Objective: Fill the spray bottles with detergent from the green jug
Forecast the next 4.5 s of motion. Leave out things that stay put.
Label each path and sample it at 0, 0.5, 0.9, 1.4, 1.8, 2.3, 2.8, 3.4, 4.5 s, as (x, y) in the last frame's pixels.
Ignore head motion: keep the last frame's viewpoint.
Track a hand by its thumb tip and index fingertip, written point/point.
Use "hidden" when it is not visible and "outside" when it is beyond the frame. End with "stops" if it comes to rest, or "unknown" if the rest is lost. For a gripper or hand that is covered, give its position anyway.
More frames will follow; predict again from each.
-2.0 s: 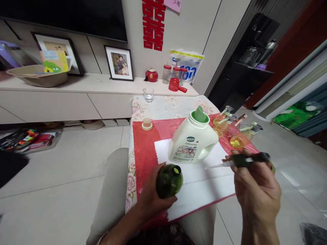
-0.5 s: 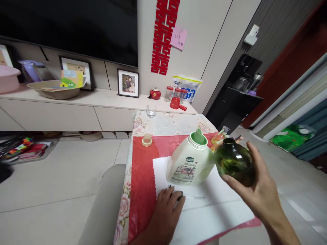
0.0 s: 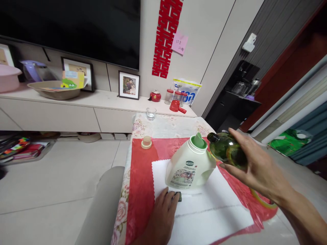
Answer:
dark green bottle: (228, 150) (223, 142) (222, 142) (221, 140) (221, 139) (219, 137) (218, 135) (216, 133) (215, 131)
right hand: (224, 161)/(230, 130) (223, 155)/(220, 124) (222, 152)/(215, 126) (229, 148)/(213, 127) (231, 145)/(211, 129) (230, 142)/(208, 128) (234, 136)/(205, 129) (225, 136)/(203, 132) (227, 134)/(203, 132)

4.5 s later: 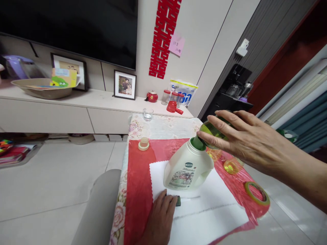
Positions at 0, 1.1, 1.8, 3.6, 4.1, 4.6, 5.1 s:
dark green bottle: (214, 133) (238, 178) (219, 205) hidden (191, 212) (188, 216) (188, 213)
black pump head with tube: (177, 201) (173, 203) (164, 193) (168, 200) (168, 201) (167, 200) (166, 190)
left hand: (165, 211)/(176, 198) (165, 205)/(173, 198) (157, 193)/(164, 188) (162, 195)/(171, 195) (163, 195)/(170, 196) (161, 194)/(170, 194) (169, 195)/(158, 172)
right hand: (225, 136)/(203, 134) (239, 191)/(235, 160) (225, 216)/(215, 190) unknown

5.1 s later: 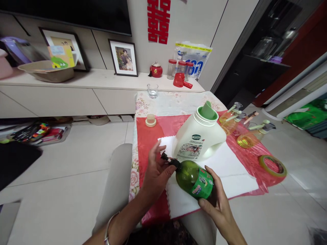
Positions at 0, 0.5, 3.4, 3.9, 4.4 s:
dark green bottle: (195, 180) (191, 181) (166, 117) stops
black pump head with tube: (171, 161) (171, 157) (168, 104) stops
left hand: (175, 164)/(164, 145) (175, 162)/(170, 149) (167, 137)/(161, 123) (168, 155)/(167, 144) (168, 155)/(168, 144)
right hand: (201, 196)/(207, 169) (199, 197)/(202, 170) (215, 177)/(212, 169) unknown

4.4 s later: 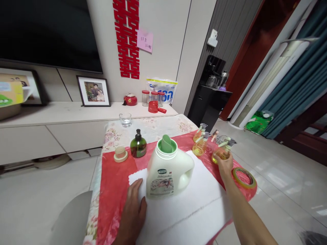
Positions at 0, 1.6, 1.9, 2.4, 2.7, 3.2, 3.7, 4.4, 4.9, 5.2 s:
ribbed clear yellow spray bottle: (221, 155) hidden outside (185, 234) (208, 211) (198, 157) (187, 148) (182, 146) (181, 146) (180, 144)
gray trigger spray head with tube: (229, 143) outside hidden hidden (75, 225) (115, 218) (113, 217) (113, 215) (110, 217) (109, 217)
left hand: (142, 196)/(141, 181) outside/(159, 221) outside/(167, 212) (140, 241)/(136, 210) (122, 209)/(129, 195) (141, 211)/(143, 198) stops

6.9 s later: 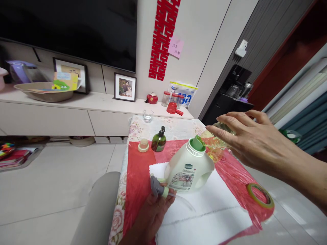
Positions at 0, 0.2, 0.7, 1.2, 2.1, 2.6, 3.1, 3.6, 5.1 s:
ribbed clear yellow spray bottle: (218, 135) (219, 135) (219, 133) (227, 148) (210, 220) (191, 218) (191, 223) (188, 234) (177, 217)
gray trigger spray head with tube: (157, 187) (157, 187) (157, 187) (156, 187) (149, 183) (164, 194) (162, 192) (163, 191) (154, 173)
left hand: (165, 196)/(164, 185) (165, 196)/(164, 185) (164, 195)/(162, 184) (163, 194)/(162, 184) (159, 194)/(158, 183) (174, 208)/(174, 193) (171, 207)/(173, 193) (171, 208)/(177, 197) (159, 181)/(168, 182)
right hand: (225, 137)/(209, 129) (225, 135)/(209, 130) (225, 134)/(208, 130) (227, 156)/(222, 134) (209, 231)/(209, 199) (192, 231)/(192, 196) (188, 238)/(192, 200) (197, 240)/(185, 205) (196, 220)/(185, 197)

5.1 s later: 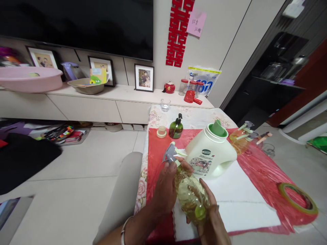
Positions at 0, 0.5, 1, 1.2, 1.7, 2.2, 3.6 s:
ribbed clear yellow spray bottle: (192, 196) (191, 197) (190, 196) (187, 195) (188, 193) hidden (184, 139)
gray trigger spray head with tube: (171, 154) (170, 152) (164, 153) (162, 153) (165, 153) (170, 152) (185, 127)
right hand: (211, 202)/(201, 181) (213, 203)/(199, 183) (213, 200)/(192, 187) (193, 208)/(202, 185) (192, 207)/(201, 184) unknown

